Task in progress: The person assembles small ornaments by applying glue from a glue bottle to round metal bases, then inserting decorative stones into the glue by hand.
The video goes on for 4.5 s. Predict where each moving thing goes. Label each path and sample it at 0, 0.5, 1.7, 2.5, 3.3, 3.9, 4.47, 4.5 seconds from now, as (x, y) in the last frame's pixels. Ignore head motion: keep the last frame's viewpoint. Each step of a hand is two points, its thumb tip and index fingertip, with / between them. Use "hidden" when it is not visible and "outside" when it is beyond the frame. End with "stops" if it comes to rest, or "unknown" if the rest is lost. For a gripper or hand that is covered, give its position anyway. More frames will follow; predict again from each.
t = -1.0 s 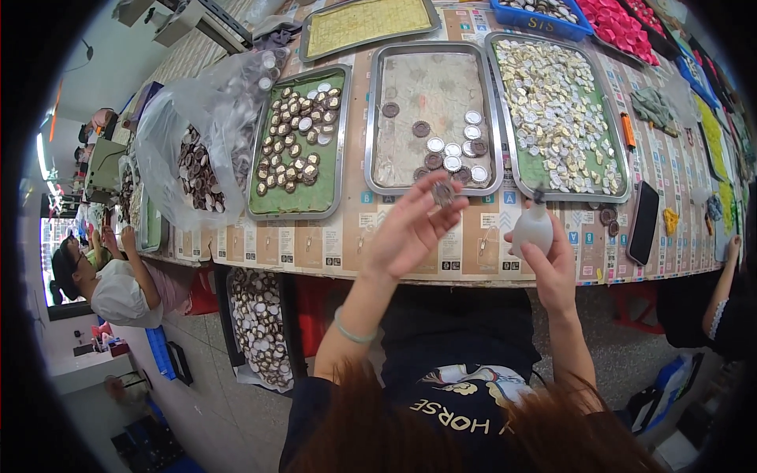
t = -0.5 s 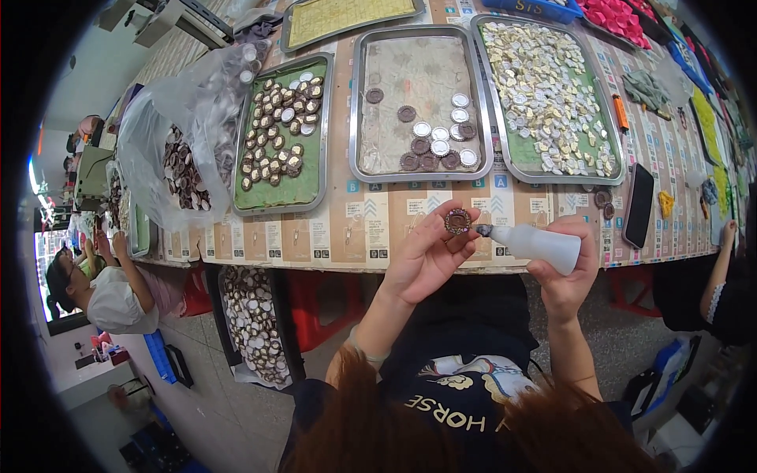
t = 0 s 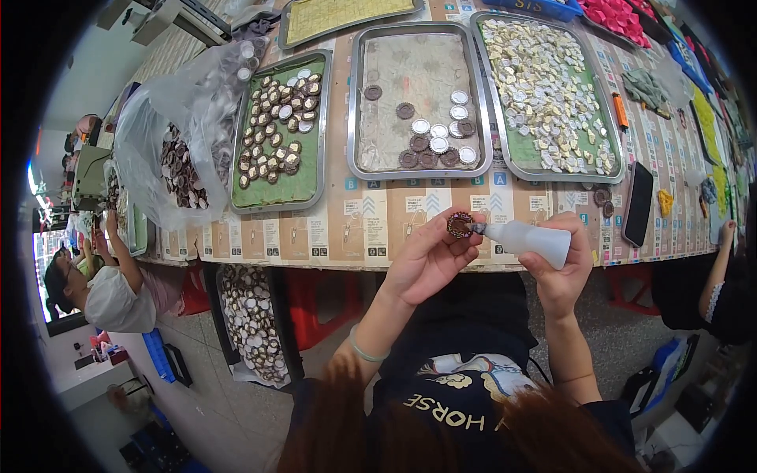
white plastic glue bottle: (531, 240) (535, 241) (479, 193) stops
round brown metal base: (460, 225) (461, 226) (428, 214) (454, 226) (475, 235) (478, 240) (478, 247) (478, 247)
small gold decorative stone: hidden hidden hidden (548, 162) (494, 230) (476, 238) (476, 246) (476, 246)
left hand: (437, 219)/(465, 209) (436, 219)/(467, 211) (427, 236)/(421, 206) (441, 237)/(444, 210) (461, 239)/(471, 218) (464, 241)/(478, 226) stops
right hand: (516, 258)/(543, 233) (519, 257)/(546, 234) (498, 201)/(507, 176) (559, 159)/(558, 151) (499, 242)/(498, 232) (488, 256)/(484, 242) (481, 262)/(489, 226) (481, 262)/(489, 226)

